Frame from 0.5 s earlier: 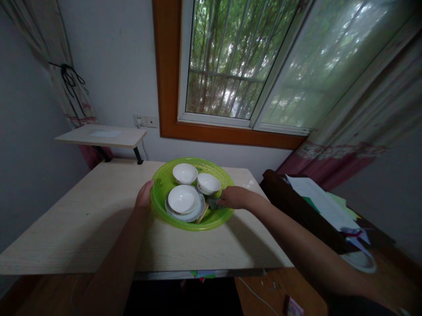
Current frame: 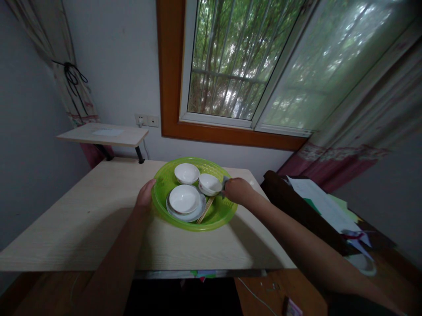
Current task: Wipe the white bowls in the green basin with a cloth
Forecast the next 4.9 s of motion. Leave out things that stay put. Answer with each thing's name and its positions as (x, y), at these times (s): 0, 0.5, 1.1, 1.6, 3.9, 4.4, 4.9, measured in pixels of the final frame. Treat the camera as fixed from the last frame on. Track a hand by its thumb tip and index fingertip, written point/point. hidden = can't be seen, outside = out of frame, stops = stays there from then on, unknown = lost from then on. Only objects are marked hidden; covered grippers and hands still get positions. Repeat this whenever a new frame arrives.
gray-blue cloth: (224, 185) (222, 179) (218, 174) (209, 164) (224, 184) (213, 212) (217, 196)
right hand: (224, 191)/(229, 192) (226, 185)/(227, 187) (224, 182)/(222, 180) (217, 177)/(212, 172) (222, 192)/(226, 194) (215, 207)/(222, 208) unknown

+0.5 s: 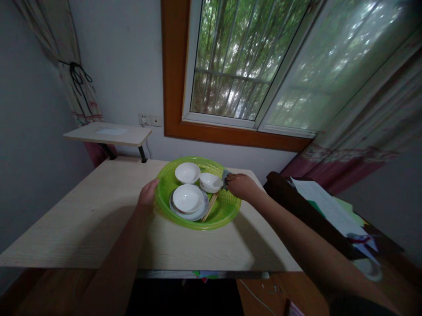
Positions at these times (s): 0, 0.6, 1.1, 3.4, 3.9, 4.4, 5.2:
gray-blue cloth: (225, 179) (221, 174) (211, 164) (226, 184) (215, 212) (219, 197) (225, 177)
right hand: (228, 186)/(230, 188) (227, 182)/(224, 181) (219, 177)/(214, 172) (224, 193)/(229, 195) (218, 207)/(225, 209) unknown

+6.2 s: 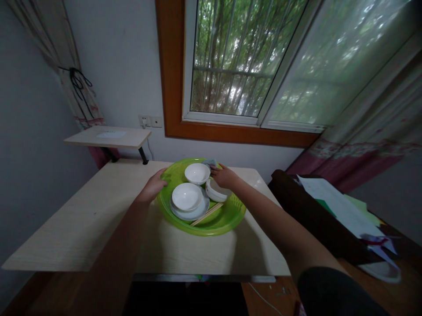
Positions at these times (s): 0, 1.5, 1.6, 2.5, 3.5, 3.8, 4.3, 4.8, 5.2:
gray-blue cloth: (211, 163) (214, 168) (211, 167) (187, 158) (189, 167) stops

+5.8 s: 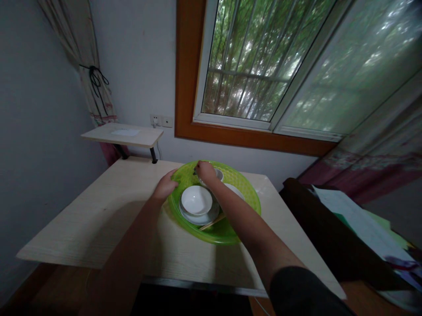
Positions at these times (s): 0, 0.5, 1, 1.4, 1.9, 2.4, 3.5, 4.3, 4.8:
green plastic basin: (214, 202) (214, 202) (214, 202) (215, 202) (214, 202) (211, 202) (202, 196) stops
gray-blue cloth: (196, 171) (197, 170) (194, 170) (195, 171) (206, 172) (209, 170) (215, 175) (205, 177) (210, 171)
white bowl: (196, 201) (196, 201) (196, 201) (196, 201) (196, 201) (196, 201) (196, 201) (199, 195) (204, 185)
left hand: (178, 187)/(181, 170) (178, 186)/(180, 169) (179, 186)/(180, 169) (179, 185)/(181, 170) (178, 186)/(179, 169) (178, 186)/(179, 169) (171, 177)/(175, 168) (187, 192)/(192, 186) (193, 180)/(196, 177)
right hand: (197, 168)/(197, 168) (198, 168)/(198, 169) (197, 167)/(197, 168) (196, 168)/(196, 169) (208, 163)/(208, 163) (209, 159)/(210, 160) (225, 162)/(226, 165) (210, 161)/(211, 162) (221, 155)/(222, 156)

